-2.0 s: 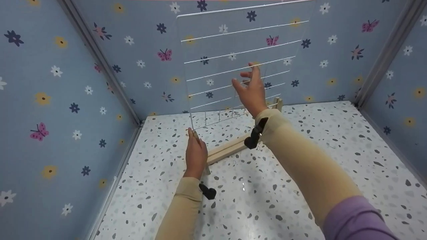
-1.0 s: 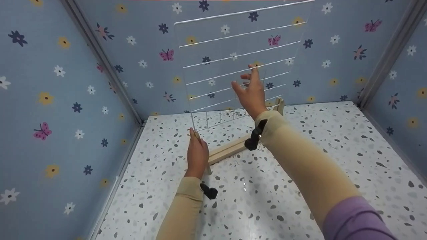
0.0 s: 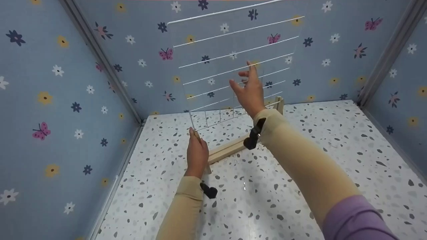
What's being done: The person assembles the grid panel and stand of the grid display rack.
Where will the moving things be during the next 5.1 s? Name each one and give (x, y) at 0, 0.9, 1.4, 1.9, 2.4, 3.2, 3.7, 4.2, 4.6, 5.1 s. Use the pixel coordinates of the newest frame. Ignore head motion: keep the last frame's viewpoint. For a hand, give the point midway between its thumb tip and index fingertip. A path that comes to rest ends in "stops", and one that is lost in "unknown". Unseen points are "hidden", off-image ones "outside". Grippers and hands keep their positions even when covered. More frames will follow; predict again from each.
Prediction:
white wire grid panel: (236, 69) (235, 68) (235, 68) (235, 68) (235, 69) (236, 73) (237, 73) (238, 79) (237, 80) (238, 83)
right hand: (233, 68) (233, 68) (233, 69) (232, 68) (233, 68) (233, 73) (233, 74) (233, 78) stops

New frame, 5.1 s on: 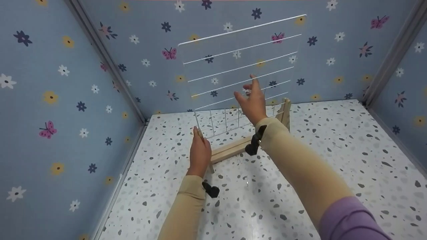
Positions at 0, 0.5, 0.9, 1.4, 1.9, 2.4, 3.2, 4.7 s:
white wire grid panel: (242, 82) (242, 87) (242, 89) (241, 92) (241, 95) (242, 96) (242, 100) (242, 107)
right hand: (237, 81) (238, 85) (237, 87) (237, 89) (237, 91) (237, 93) (237, 95) (238, 102)

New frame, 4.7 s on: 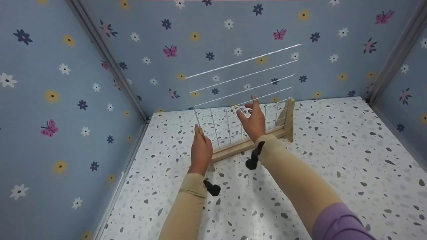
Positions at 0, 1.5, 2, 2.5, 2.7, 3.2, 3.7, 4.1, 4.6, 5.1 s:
white wire grid panel: (243, 105) (244, 110) (244, 110) (243, 110) (243, 110) (244, 110) (244, 110) (244, 109) (247, 109) (254, 107)
wooden rack stand: (247, 145) (247, 145) (247, 145) (247, 145) (247, 145) (248, 144) (248, 144) (249, 143) (252, 143) (256, 143)
left hand: (196, 127) (196, 127) (196, 127) (196, 127) (196, 127) (197, 127) (199, 128) (200, 129) (203, 125) (207, 120)
right hand: (239, 100) (240, 104) (239, 106) (239, 107) (241, 108) (266, 101) (285, 98) (283, 101) (288, 102) (293, 104)

